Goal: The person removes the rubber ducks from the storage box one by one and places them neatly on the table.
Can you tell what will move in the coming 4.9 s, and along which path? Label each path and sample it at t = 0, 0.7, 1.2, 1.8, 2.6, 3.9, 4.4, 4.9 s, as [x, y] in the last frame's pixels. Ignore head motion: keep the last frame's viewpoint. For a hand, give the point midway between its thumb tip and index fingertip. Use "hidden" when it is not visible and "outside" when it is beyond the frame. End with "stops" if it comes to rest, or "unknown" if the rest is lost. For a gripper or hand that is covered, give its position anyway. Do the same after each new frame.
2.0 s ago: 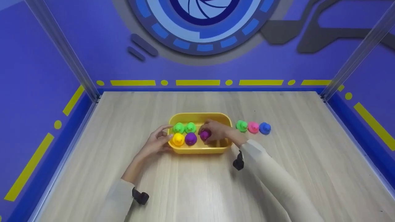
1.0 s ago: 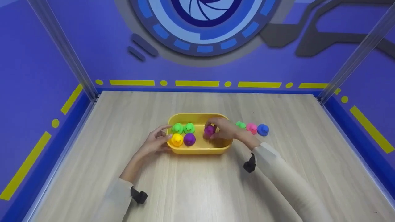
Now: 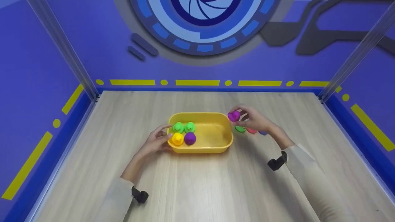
magenta rubber duck: [234, 116] [247, 119] [258, 120] [268, 120] [283, 126] [276, 130] stops
right hand: [234, 122] [247, 125] [257, 125] [267, 124] [283, 129] [277, 134] [277, 131] [283, 129]

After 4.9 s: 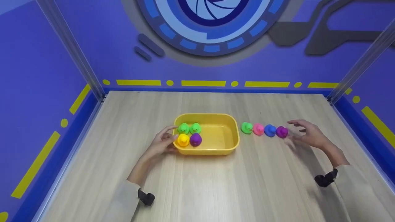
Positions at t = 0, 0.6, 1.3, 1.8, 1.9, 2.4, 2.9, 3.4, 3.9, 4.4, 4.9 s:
right hand: [291, 132] [289, 127] [271, 118] [253, 113] [248, 114] [224, 121] [208, 126] [203, 135] [198, 143] [198, 144] [199, 146]

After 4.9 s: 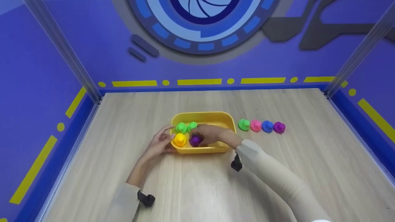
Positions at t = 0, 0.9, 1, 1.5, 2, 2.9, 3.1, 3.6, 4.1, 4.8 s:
dark purple rubber duck: [196, 141] [198, 140] [199, 139] [210, 133] [223, 127] [242, 120] [247, 121] [263, 122] [277, 124] [294, 124]
right hand: [197, 145] [199, 145] [200, 144] [210, 138] [224, 133] [242, 126] [246, 126] [263, 128] [277, 128] [292, 128]

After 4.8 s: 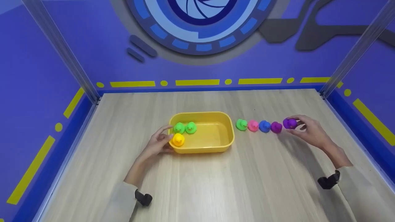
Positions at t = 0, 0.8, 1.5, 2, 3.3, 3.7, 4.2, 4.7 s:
dark purple rubber duck: [290, 123] [293, 131] [289, 128] stops
right hand: [289, 128] [293, 135] [291, 131] [289, 130] [291, 125] [283, 120] [272, 118] [263, 116]

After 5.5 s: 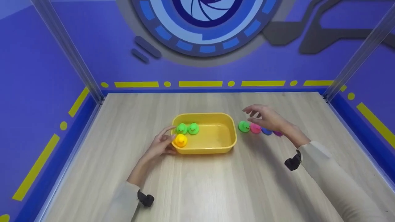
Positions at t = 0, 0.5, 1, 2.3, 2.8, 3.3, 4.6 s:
green rubber duck: [193, 129] [193, 129] [193, 129] [193, 129] [193, 129] [195, 130] [205, 130]
right hand: [248, 118] [236, 124] [222, 128] [200, 128] [195, 132] [196, 134] [205, 134]

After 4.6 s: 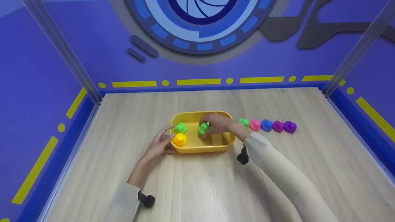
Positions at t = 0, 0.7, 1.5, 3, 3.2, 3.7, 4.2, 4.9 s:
green rubber duck: [204, 128] [215, 123] [230, 115] [260, 120] [264, 120] [278, 122] [285, 122] [300, 122]
right hand: [204, 133] [214, 127] [229, 120] [261, 125] [264, 125] [276, 127] [285, 126] [300, 125]

